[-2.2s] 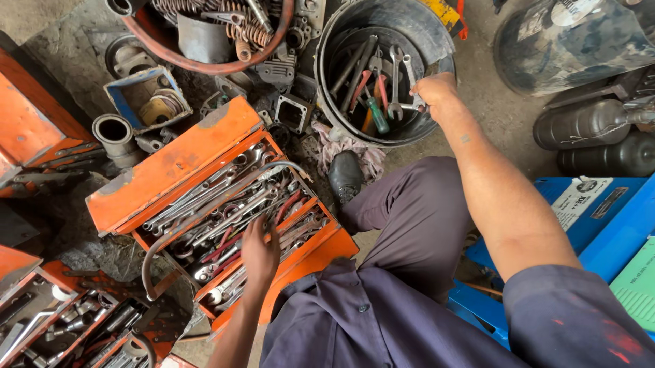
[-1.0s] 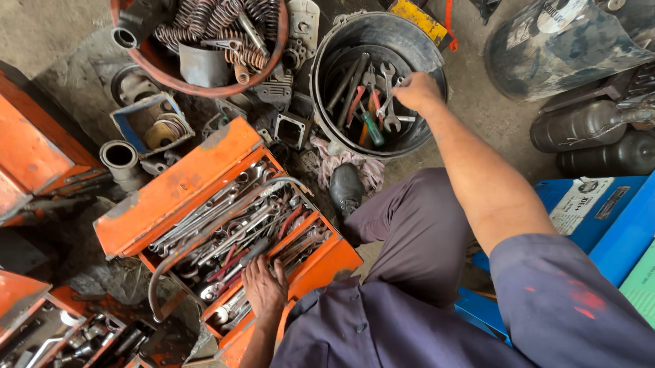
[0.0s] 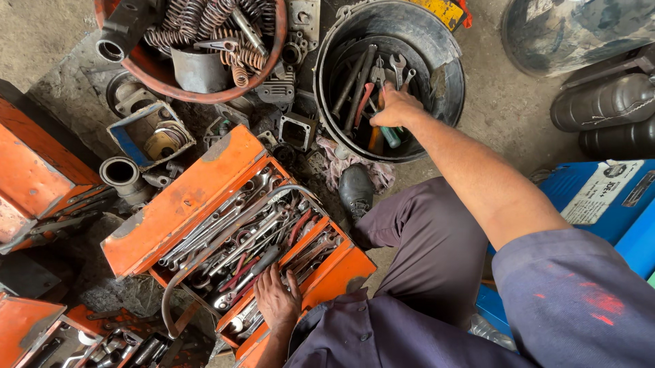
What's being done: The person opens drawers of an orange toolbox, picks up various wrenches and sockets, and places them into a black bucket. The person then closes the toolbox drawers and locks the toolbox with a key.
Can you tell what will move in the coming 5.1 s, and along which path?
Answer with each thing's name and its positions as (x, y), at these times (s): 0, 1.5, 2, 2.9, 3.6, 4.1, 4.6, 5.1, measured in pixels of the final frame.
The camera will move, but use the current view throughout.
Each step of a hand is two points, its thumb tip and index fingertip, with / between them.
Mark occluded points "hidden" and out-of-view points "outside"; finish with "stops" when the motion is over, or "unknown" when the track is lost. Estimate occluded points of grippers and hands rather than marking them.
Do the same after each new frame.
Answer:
red-handled pliers: (372, 92) (386, 94) (384, 98) (381, 101) (375, 105) stops
green- and orange-handled screwdrivers: (385, 136) (417, 127) (416, 128) (409, 133) (388, 150) stops
left hand: (289, 270)/(273, 263) (286, 271)/(270, 264) (288, 274)/(271, 268) (284, 276)/(269, 270) (281, 277)/(265, 271) (279, 280)/(263, 274) stops
right hand: (373, 127)/(390, 79) (407, 122)/(398, 79) (404, 125)/(394, 82) (392, 125)/(394, 105) (387, 115)/(389, 116) (405, 124)/(402, 129) (405, 127)/(402, 131) (402, 127)/(398, 126)

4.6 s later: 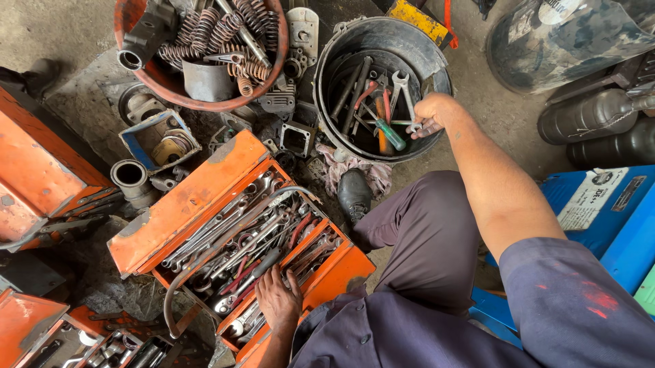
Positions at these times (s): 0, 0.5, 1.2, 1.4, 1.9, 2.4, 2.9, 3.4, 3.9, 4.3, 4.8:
slim silver wrench: (408, 104) (398, 106) (382, 113) (390, 116) (397, 119) (402, 116) (399, 104) hidden hidden hidden hidden
chrome ratchet with dark grip: (249, 280) (249, 280) (249, 280) (249, 280) (249, 280) (249, 280) (249, 280) (249, 280) (249, 280) (290, 271) (263, 260)
left hand: (288, 269)/(273, 264) (287, 269)/(272, 264) (286, 267)/(271, 263) (287, 268)/(272, 264) (292, 273)/(276, 269) (292, 270)/(277, 266) (294, 265)/(279, 259) (309, 252)/(296, 245) (305, 266)/(296, 258) (322, 239)/(320, 234) (291, 244)/(286, 232)
right hand: (416, 119)/(413, 123) (412, 118)/(408, 117) (399, 114)/(393, 112) (404, 114)/(399, 111) (411, 104)/(409, 105) (410, 102)/(415, 102) (405, 81)/(407, 83) (344, 73)/(334, 68) (316, 227)/(308, 209) (305, 146)/(301, 132) (291, 146)/(288, 132)

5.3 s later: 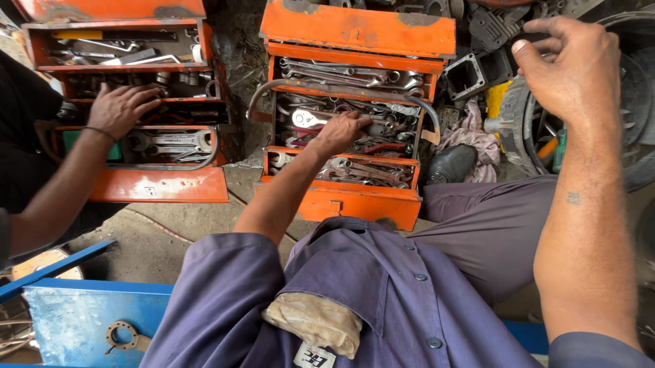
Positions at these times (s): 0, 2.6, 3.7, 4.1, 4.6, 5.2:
red-handled pliers: (593, 96) (593, 96) (593, 96) (574, 96) (569, 129) (578, 121)
chrome ratchet with dark grip: (336, 123) (324, 98) stops
left hand: (362, 133)/(372, 122) (306, 134)/(303, 133) (266, 102)/(259, 95) (268, 116)/(258, 100) (257, 113)/(245, 95) (256, 109)/(244, 90)

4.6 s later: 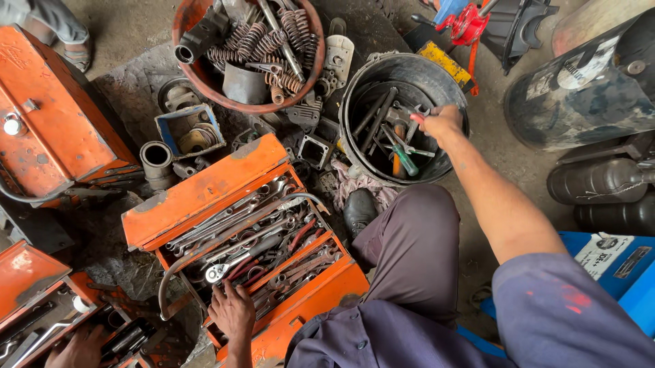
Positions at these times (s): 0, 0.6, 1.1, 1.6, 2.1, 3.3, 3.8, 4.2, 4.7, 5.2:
orange cantilever toolbox: (248, 248) (248, 248) (248, 248) (248, 248) (248, 248) (248, 248) (222, 293) (230, 266) (207, 278) (219, 284)
red-handled pliers: (418, 119) (384, 142) stops
left hand: (238, 284)/(223, 278) (234, 281)/(219, 276) (245, 252)/(228, 249) (265, 264)/(250, 263) (315, 271)/(303, 271) (327, 290)/(319, 292) (300, 336)/(284, 327) (292, 334)/(295, 332) (278, 346)/(281, 340) (274, 331)/(277, 323)
right hand: (419, 124)/(428, 116) (402, 119)/(407, 112) (414, 73)/(412, 65) (340, 132)/(327, 121) (312, 169)/(305, 165) (335, 227)/(331, 219) (356, 280)/(350, 266) (359, 277)/(359, 271) (353, 263)/(347, 264) (348, 261)/(340, 262)

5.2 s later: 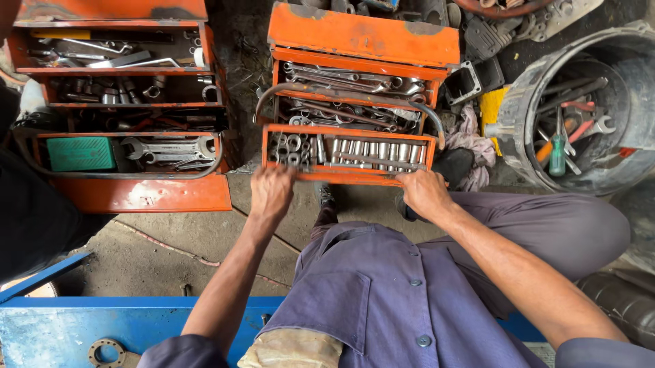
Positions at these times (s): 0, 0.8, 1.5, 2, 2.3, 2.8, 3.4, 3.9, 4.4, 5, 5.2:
orange cantilever toolbox: (356, 102) (347, 115) (338, 121) (331, 111) (339, 96) (361, 84) (357, 91) (352, 109) (349, 107) (306, 146) (286, 151)
left hand: (284, 176)/(292, 173) (309, 156)/(295, 122) (309, 157)/(291, 124) (281, 198)/(273, 208) (329, 116)/(318, 81) (359, 45)/(368, 10) (337, 18)/(349, 22) (333, 53)/(339, 54) (343, 75)/(348, 70) (264, 135)/(238, 109) (230, 147)/(179, 147)
right hand: (409, 184)/(397, 177) (405, 156)/(419, 132) (443, 117)/(428, 133) (386, 144)/(396, 140) (354, 161)/(392, 144) (349, 156)/(404, 131) (348, 171)/(396, 137) (349, 155)/(395, 124) (354, 154)/(404, 123) (393, 124)/(428, 100) (385, 117)/(400, 102)

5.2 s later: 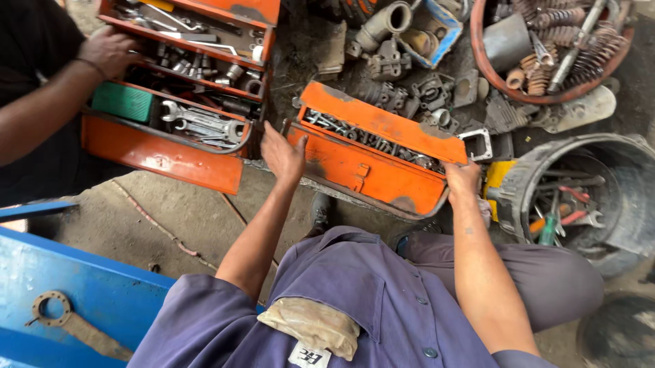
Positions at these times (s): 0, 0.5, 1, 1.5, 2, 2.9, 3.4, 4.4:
left hand: (306, 134)/(266, 118) (320, 137)/(295, 135) (320, 132)/(311, 114) (378, 149)/(383, 136) (419, 177)/(427, 171) (341, 197)/(336, 179) (343, 205)/(340, 192) (339, 174)/(342, 131)
right hand: (441, 158)/(456, 151) (451, 162)/(457, 155) (450, 164)/(453, 159) (448, 164)/(456, 157) (441, 164)/(456, 155) (371, 206)/(391, 156) (383, 190)/(394, 153) (385, 187)/(380, 145)

